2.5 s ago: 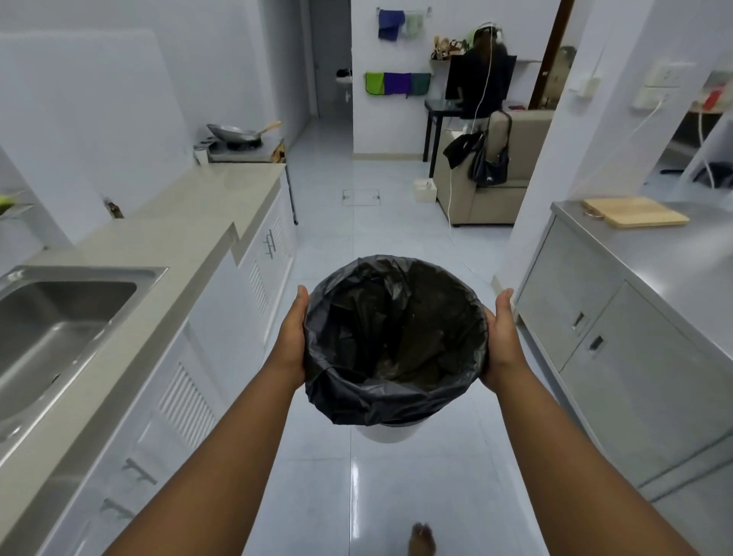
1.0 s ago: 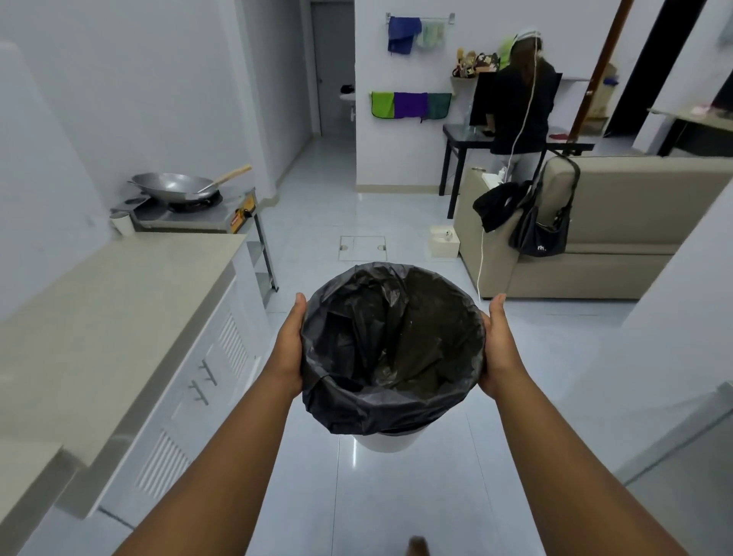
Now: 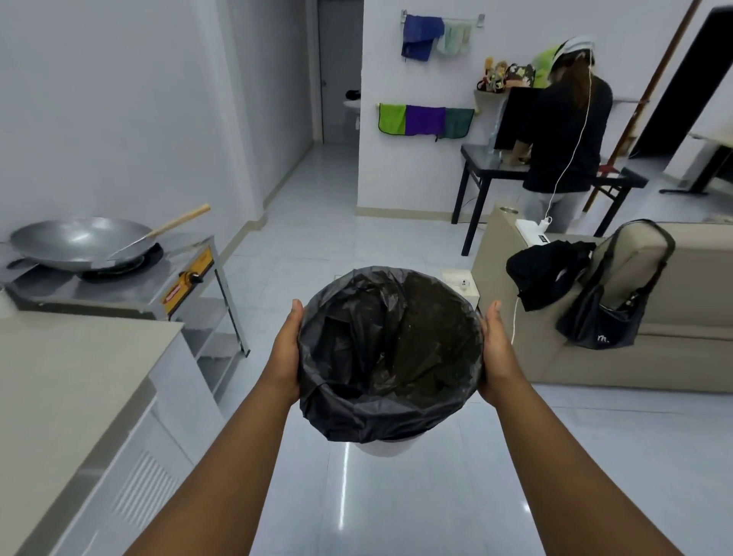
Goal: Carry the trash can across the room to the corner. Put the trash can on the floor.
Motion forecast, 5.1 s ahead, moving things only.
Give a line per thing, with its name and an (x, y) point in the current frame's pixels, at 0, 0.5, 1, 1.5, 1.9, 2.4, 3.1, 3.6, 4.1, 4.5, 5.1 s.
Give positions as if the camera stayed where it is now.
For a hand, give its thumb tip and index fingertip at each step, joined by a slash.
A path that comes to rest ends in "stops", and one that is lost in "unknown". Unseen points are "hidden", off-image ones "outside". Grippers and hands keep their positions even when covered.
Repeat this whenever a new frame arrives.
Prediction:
white trash can with black liner: (389, 358) (380, 254) (384, 203) (366, 170) (349, 156) (311, 149) (257, 173) (253, 219) (265, 280) (268, 287) (261, 272)
left hand: (301, 301)/(340, 306) (323, 215)/(348, 224) (341, 175)/(358, 182) (331, 150)/(344, 155) (317, 139)/(328, 145) (283, 140)/(291, 142) (232, 168)/(234, 175) (236, 222)/(238, 229) (297, 316)/(295, 323) (300, 324)/(298, 332) (261, 278)/(269, 288)
right hand: (492, 301)/(447, 305) (445, 212)/(417, 224) (430, 171)/(410, 183) (401, 145)/(388, 158) (378, 133)/(364, 142) (328, 124)/(318, 137) (262, 149)/(257, 164) (253, 204)/(251, 215) (258, 247)/(257, 257) (259, 254)/(258, 264) (271, 253)/(276, 266)

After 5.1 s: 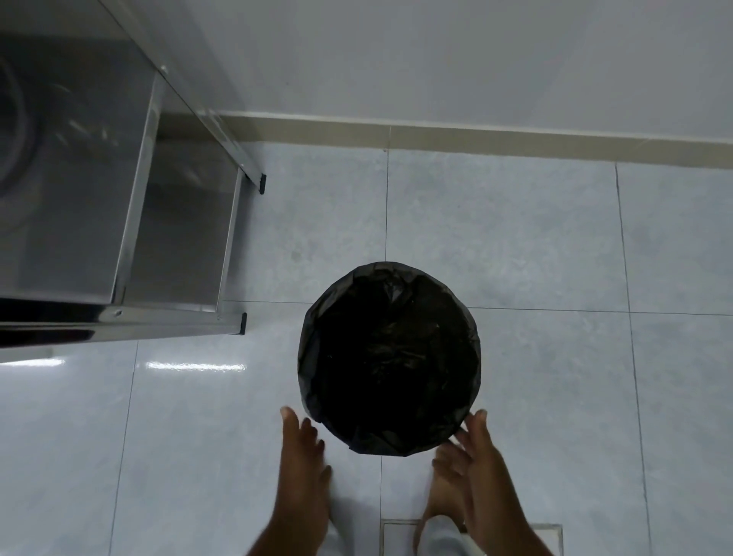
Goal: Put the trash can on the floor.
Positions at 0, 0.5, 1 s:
white trash can with black liner: (389, 358) (387, 256) (394, 154)
left hand: (289, 400)/(318, 403) (304, 293)/(338, 302) (318, 163)/(342, 188)
right hand: (480, 405)/(451, 402) (463, 290)/(445, 287) (466, 175)/(445, 188)

